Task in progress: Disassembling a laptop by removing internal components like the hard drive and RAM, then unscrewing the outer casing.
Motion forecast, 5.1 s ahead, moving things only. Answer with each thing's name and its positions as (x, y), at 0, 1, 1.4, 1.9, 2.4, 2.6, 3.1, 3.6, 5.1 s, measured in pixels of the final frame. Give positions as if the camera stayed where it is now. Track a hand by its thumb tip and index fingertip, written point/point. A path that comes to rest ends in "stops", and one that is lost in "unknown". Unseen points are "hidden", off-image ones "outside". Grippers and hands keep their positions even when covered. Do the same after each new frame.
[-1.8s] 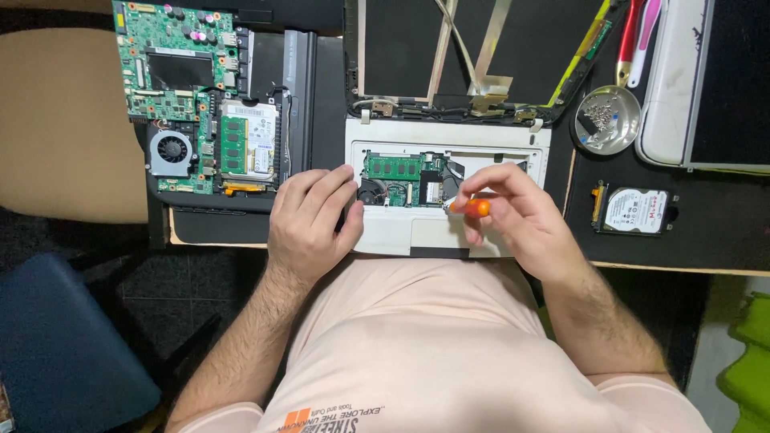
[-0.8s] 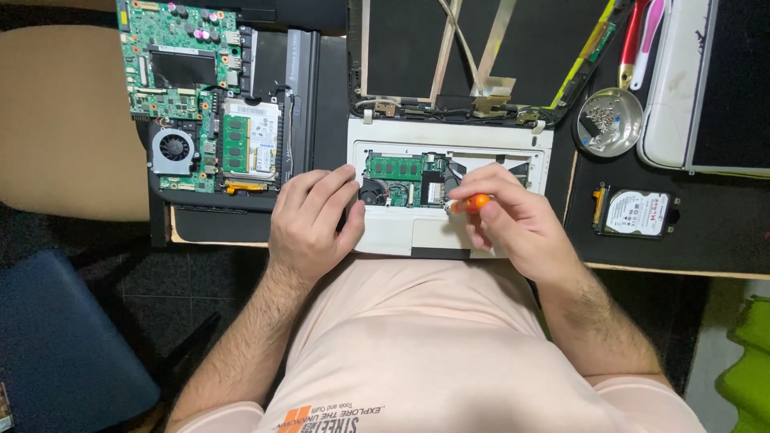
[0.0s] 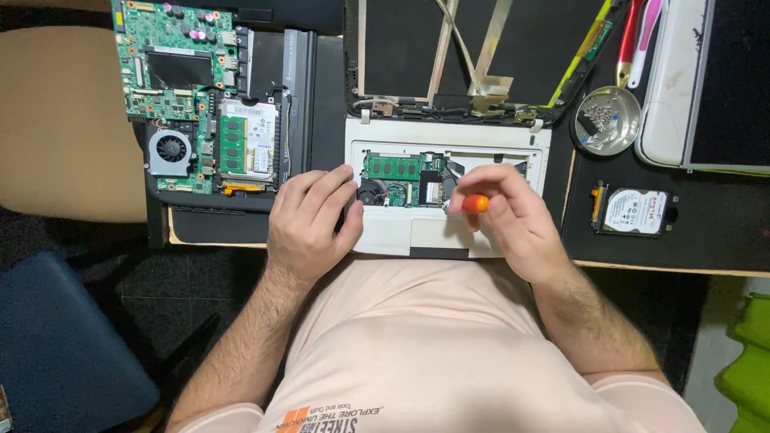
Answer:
orange-handled screwdriver: (472, 204) (642, 148) (731, 107) (598, 146) (592, 185) (562, 189) (481, 200) (497, 192) hidden
left hand: (360, 198)/(356, 184) (357, 198)/(354, 184) (358, 196)/(355, 183) (356, 195)/(353, 181) (346, 182)/(352, 167) (349, 179)/(354, 166) (352, 182)/(354, 167) stops
right hand: (493, 197)/(459, 183) (616, 142)/(637, 137) (703, 97)/(706, 97) (568, 144)/(560, 149) (576, 179)/(562, 170) (529, 185)/(540, 180) (466, 188)/(483, 195) (464, 177)/(463, 168) (446, 183)/(462, 187)

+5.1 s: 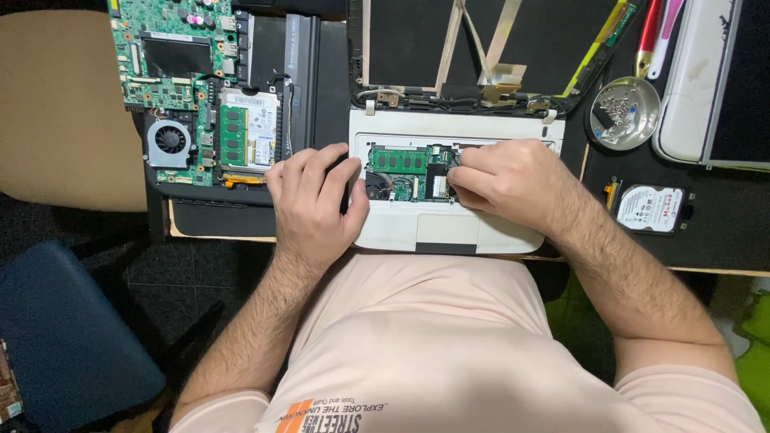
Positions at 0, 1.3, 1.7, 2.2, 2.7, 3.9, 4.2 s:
orange-handled screwdriver: hidden (495, 171) (478, 188) (483, 179) (474, 169) (665, 139) (720, 118)
left hand: (357, 177)/(357, 161) (448, 213)/(442, 198) (447, 211)/(442, 197) (446, 207)/(440, 201) (447, 206)/(440, 201) (444, 208)/(443, 197) (445, 208)/(445, 198)
right hand: (453, 177)/(469, 181) (469, 167)/(497, 150) (455, 193)/(462, 161) (475, 187)/(481, 169) (491, 166)/(458, 151) (644, 124)/(674, 123) (681, 104)/(693, 109)

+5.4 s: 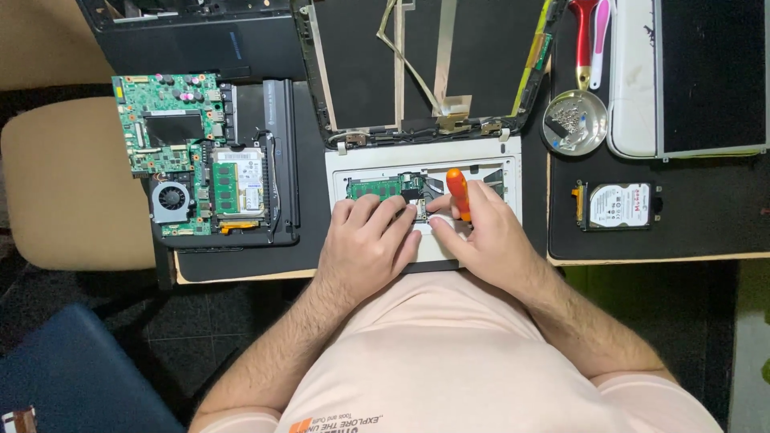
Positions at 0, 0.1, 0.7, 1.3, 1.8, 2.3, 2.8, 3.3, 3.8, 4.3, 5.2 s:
orange-handled screwdriver: (458, 192) (463, 193) (460, 180) (656, 183) (654, 202) (619, 192) (459, 173) (446, 181) (449, 186) (446, 191) (515, 212)
small wireless card with white label: (419, 209) (419, 209) (420, 208) (583, 195) (633, 216) (626, 217) (620, 217) stops
green RAM stick: (375, 189) (375, 189) (375, 189) (375, 189) (375, 189) (375, 189) (375, 189) (375, 189) (375, 189) (376, 191) (427, 221)
left hand: (418, 229)/(413, 212) (419, 229)/(414, 215) (420, 233)/(419, 212) (416, 232)/(418, 223) (412, 230)/(414, 224) (380, 228)/(389, 230) (346, 199)/(340, 177) (347, 191)/(351, 171) (340, 190)/(351, 178) (357, 200)/(348, 200) (403, 240)/(388, 239)
right hand: (436, 219)/(449, 219) (437, 220)/(454, 220) (432, 213)/(453, 208) (599, 196)/(630, 211) (620, 214)/(636, 219) (602, 205)/(586, 217) (431, 181)/(435, 172) (421, 189)/(432, 173) (424, 190)/(434, 179) (429, 191)/(437, 204) (443, 227)/(491, 223)

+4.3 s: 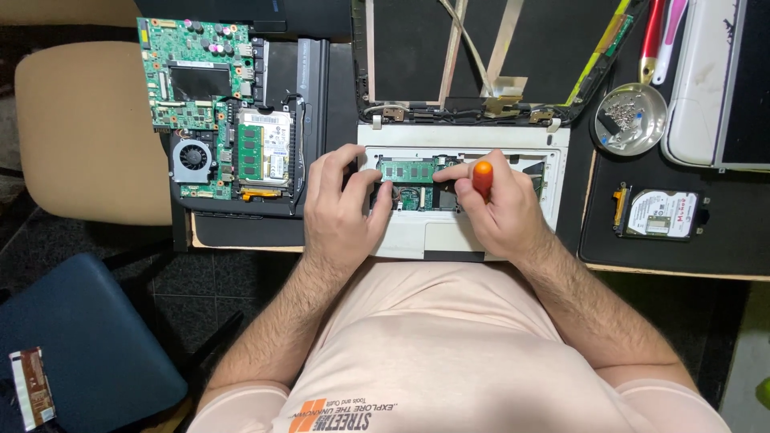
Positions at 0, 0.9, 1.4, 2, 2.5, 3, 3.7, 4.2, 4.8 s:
orange-handled screwdriver: (482, 179) (554, 209) (715, 242) (764, 221) (689, 222) (654, 242) (559, 251) (548, 253) (548, 254)
green RAM stick: (407, 171) (457, 209) (600, 211) (665, 204) (654, 206) (668, 207) stops
left hand: (385, 179)/(375, 177) (429, 226)/(414, 223) (445, 225)/(444, 225) (414, 210)/(411, 214) (414, 210)/(410, 212) (418, 214)/(417, 223) (517, 383)/(536, 403) outside outside
right hand: (465, 177)/(470, 191) (474, 216)/(526, 218) (620, 223)/(676, 245) (684, 211)/(731, 232) (663, 212)/(673, 208) (605, 221)/(630, 248) (534, 237)/(542, 243) (517, 232)/(530, 245) (520, 233)/(538, 243)

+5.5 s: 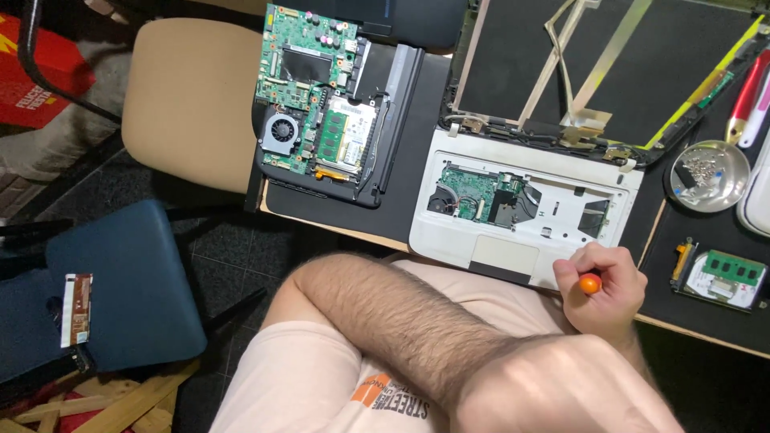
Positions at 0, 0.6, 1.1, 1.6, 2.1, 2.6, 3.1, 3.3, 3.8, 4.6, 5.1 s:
orange-handled screwdriver: (590, 283) (587, 283) (582, 279) (583, 278) (608, 261) (584, 197) (557, 172) (556, 175) (548, 171) (548, 169) (560, 166)
left hand: outside outside (425, 292)/(410, 295) (354, 266)/(331, 267) (387, 285)/(358, 291) (478, 233)/(462, 218) (517, 256)/(505, 199) stops
right hand: (559, 261)/(582, 270) (554, 256)/(578, 272) (552, 256)/(574, 269) (553, 255)/(575, 268) (581, 254)/(579, 267) (540, 191)/(554, 194) (519, 173)/(554, 160) (517, 176)/(552, 164) (513, 177)/(532, 163) (513, 177)/(524, 165) (517, 171)/(532, 163)

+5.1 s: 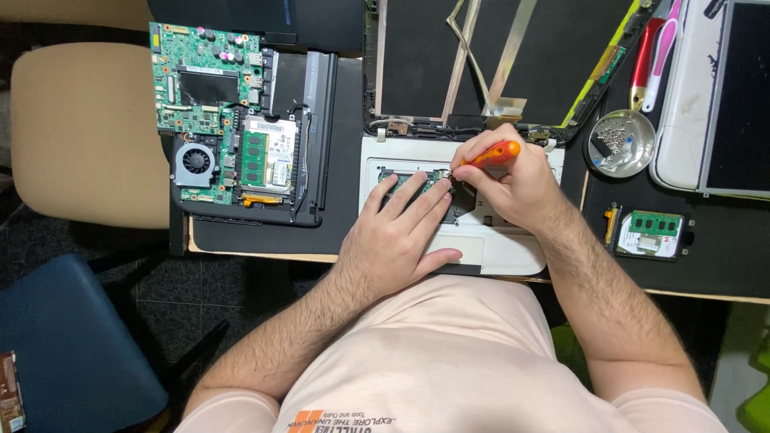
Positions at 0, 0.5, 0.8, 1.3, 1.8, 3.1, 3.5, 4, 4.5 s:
orange-handled screwdriver: (491, 158) (509, 180) (481, 211) (483, 210) (599, 221) (605, 223) (608, 236) (595, 222) (593, 247)
left hand: (463, 255)/(448, 197) (462, 253)/(448, 199) (458, 250)/(444, 203) (444, 241)/(436, 227) (378, 229)/(364, 240) (392, 259)/(378, 194) (399, 255)/(379, 220) (394, 253)/(389, 203) (431, 257)/(409, 194)
right hand: (452, 168)/(465, 158) (485, 170)/(478, 165) (462, 174)/(465, 173) (467, 171)/(470, 173) (561, 201)/(600, 192) (598, 217)/(608, 210) (594, 230)/(609, 225) (582, 217)/(604, 209) (561, 243)/(578, 238)

